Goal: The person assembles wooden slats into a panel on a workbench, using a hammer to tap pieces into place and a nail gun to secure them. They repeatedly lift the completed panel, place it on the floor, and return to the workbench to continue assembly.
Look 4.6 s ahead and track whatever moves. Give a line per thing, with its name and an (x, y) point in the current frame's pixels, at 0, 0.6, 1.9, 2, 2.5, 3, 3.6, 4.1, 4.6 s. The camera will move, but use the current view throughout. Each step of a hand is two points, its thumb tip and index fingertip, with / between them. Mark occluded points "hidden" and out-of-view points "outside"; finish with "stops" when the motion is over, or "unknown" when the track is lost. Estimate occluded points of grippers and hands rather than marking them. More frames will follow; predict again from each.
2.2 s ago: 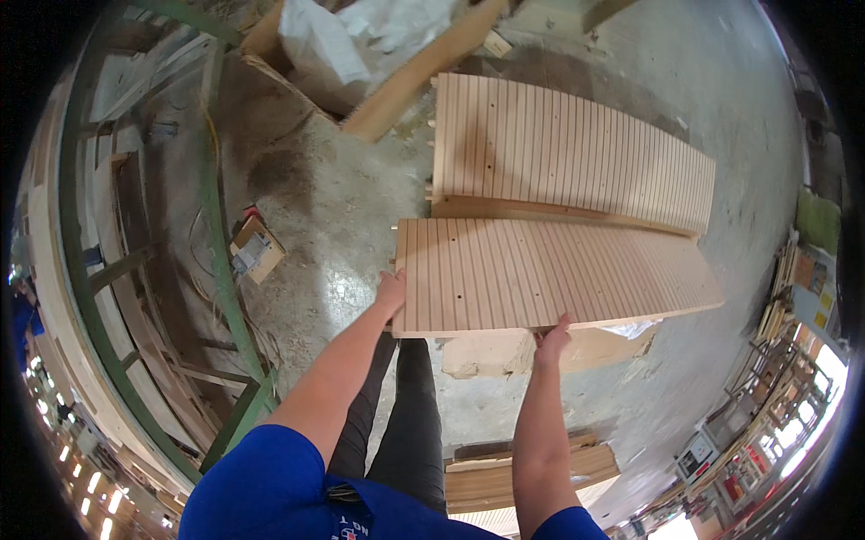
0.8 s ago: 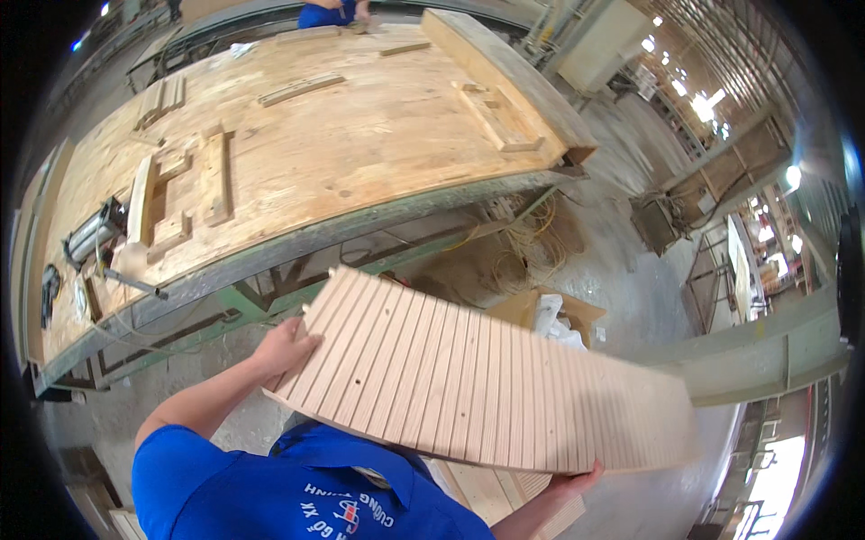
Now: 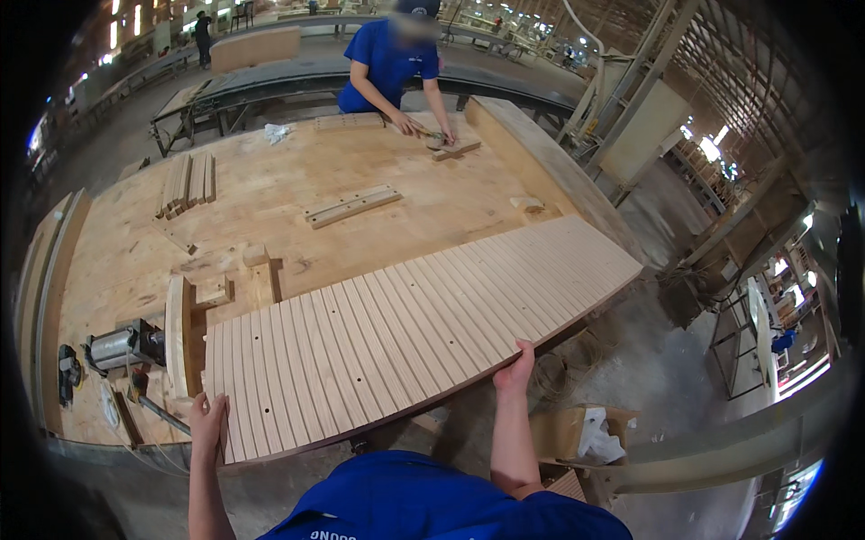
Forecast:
grooved wooden panel: (426, 331) (423, 293) (386, 289) (389, 288) (400, 286) (410, 284) stops
wooden strip with holes: (355, 211) (355, 211) (355, 211) (355, 211) (360, 206) (372, 304) (377, 293) (511, 253) (572, 230)
wooden strip with holes: (350, 202) (350, 202) (350, 202) (350, 202) (352, 201) (351, 310) (334, 305) (342, 308) (342, 308)
left hand: (222, 397)/(219, 394) (322, 396)/(299, 380) (323, 233)/(315, 213) (324, 229)/(315, 204) (342, 224)/(331, 191) (403, 349)/(360, 338) (317, 372)/(335, 367) (381, 390)/(388, 392) (415, 318)/(421, 328)
right hand: (520, 340)/(513, 329) (475, 311)/(456, 308) (473, 309)/(457, 314) (473, 311)/(457, 316) (471, 308)/(454, 310) (410, 342)/(398, 362) (421, 330)/(407, 338) (529, 299)/(525, 301) (593, 277)/(588, 279)

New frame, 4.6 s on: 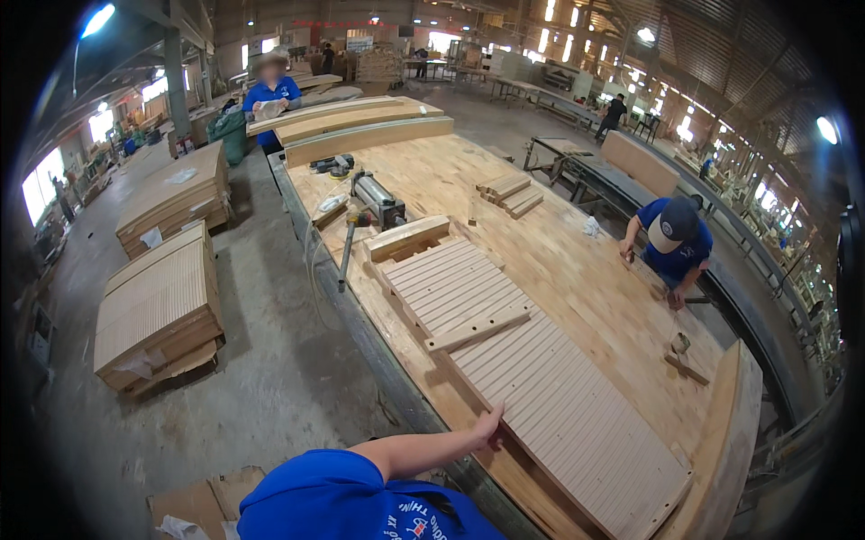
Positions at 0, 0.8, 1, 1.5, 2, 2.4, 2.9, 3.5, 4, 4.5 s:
grooved wooden panel: (534, 378) (560, 414) (555, 410) (554, 407) (555, 403) (545, 408) (519, 385) stops
wooden strip with holes: (669, 506) (655, 518) (656, 518) (658, 515) (662, 513) stops
wooden strip with holes: (478, 328) (478, 328) (478, 328) (478, 328) (478, 328) (478, 328) (478, 328) (441, 287) (440, 271) (415, 249)
left hand: (503, 398)/(499, 415) (496, 383)/(502, 390) (493, 379)/(496, 387) (490, 379)/(493, 382) (497, 381)/(499, 385) (494, 384)/(501, 393) (451, 401)/(446, 406) (410, 274)/(408, 260) (442, 260)/(447, 265) (425, 241)/(428, 243)
right hand: outside outside outside outside outside outside (607, 528)/(612, 529) (515, 376)/(526, 374) (512, 377)/(520, 375) (510, 377)/(518, 374)

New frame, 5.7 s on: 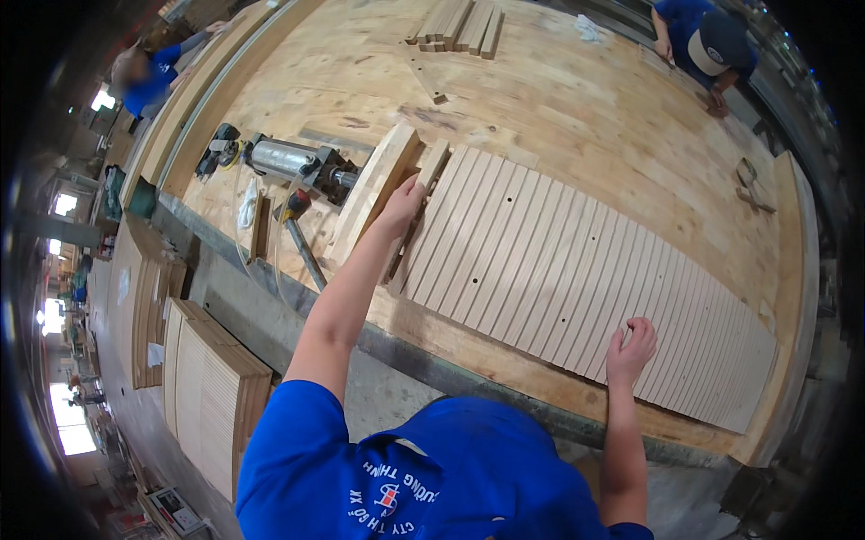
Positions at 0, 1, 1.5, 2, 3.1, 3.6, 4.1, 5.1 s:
left hand: (422, 181)/(427, 174) (449, 193)/(438, 174) (566, 313)/(562, 295) (563, 309)/(559, 294) (570, 318)/(564, 306) (564, 313)/(562, 299) (568, 315)/(568, 301) (563, 313)/(562, 297)
right hand: (622, 331)/(631, 321) (623, 326)/(633, 319) (687, 353)/(698, 343) (691, 355)/(703, 348) (693, 354)/(705, 344) (692, 348)/(705, 338) (690, 360)/(702, 349) (702, 372)/(702, 373)

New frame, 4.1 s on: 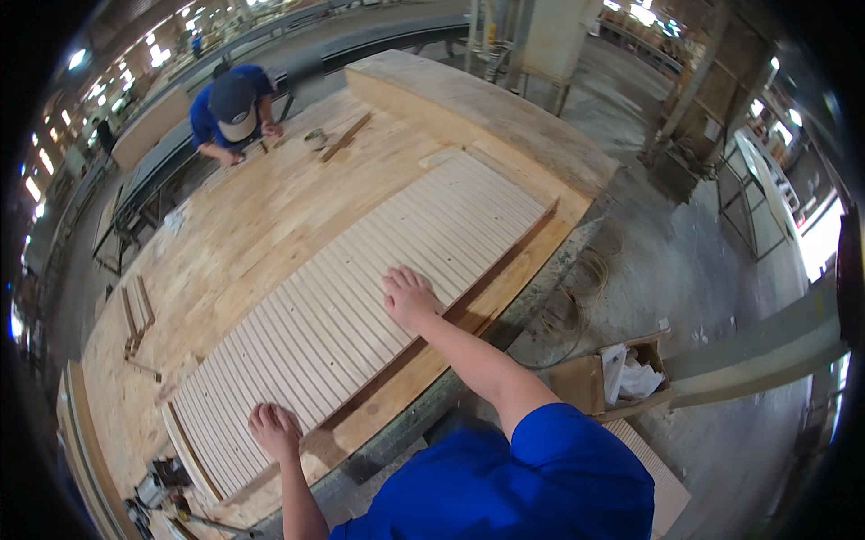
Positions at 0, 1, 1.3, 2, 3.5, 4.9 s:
hammer with yellow and red head: (203, 520) (203, 520) (203, 520) hidden (213, 532) (273, 519)
left hand: (277, 410)/(269, 405) (279, 411)/(267, 406) (279, 411)/(268, 406) (279, 415)/(268, 410) (249, 530)/outside (338, 529)/(352, 523)
right hand: (390, 294)/(388, 276) (408, 283)/(410, 281) (408, 283)/(410, 282) (409, 290)/(410, 286) (356, 330)/(355, 322) (302, 518)/(283, 507)

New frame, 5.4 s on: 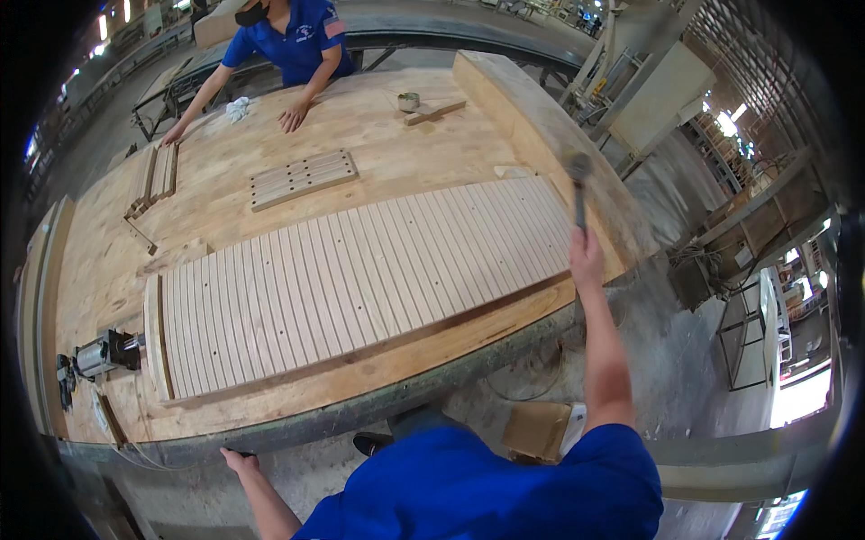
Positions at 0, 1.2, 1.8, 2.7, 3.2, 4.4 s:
hammer with yellow and red head: (580, 202) (227, 204) (102, 331) (138, 391) (125, 346) (149, 402)
left hand: (216, 439)/(229, 426) (168, 462)/(183, 458) (173, 455)/(187, 455) (174, 453)/(186, 448) (174, 454)/(188, 450) (174, 457)/(190, 457)
right hand: (575, 232)/(574, 232) (246, 232)/(259, 246) (104, 347)/(113, 349) (121, 384)/(124, 394) (111, 336)/(116, 347) (138, 409)/(141, 406)

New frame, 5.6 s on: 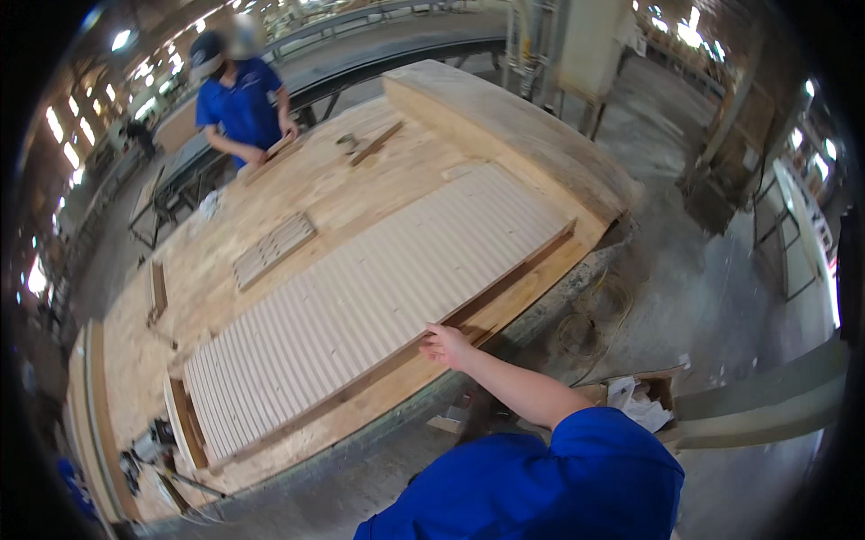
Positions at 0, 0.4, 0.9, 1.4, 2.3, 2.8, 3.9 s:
grooved wooden panel: (372, 304) (380, 286) (375, 303) (380, 322) (365, 348) (339, 434) outside
wooden strip with holes: (532, 193) (561, 189) (550, 182) (518, 188) (518, 213) (478, 120) hidden
wooden strip with holes: (197, 412) (197, 412) (198, 405) (203, 406) (209, 485) outside outside
left hand: (364, 497)/(374, 500) (358, 469)/(353, 471) (336, 434)/(335, 437) (230, 338)/(228, 338) (198, 401)/(200, 409) unknown
right hand: (427, 325)/(425, 333) (420, 318)/(414, 326) (427, 320)/(423, 328) (439, 317)/(423, 328) (458, 353)/(431, 340) (393, 422)/(373, 388) (152, 532)/(154, 535)

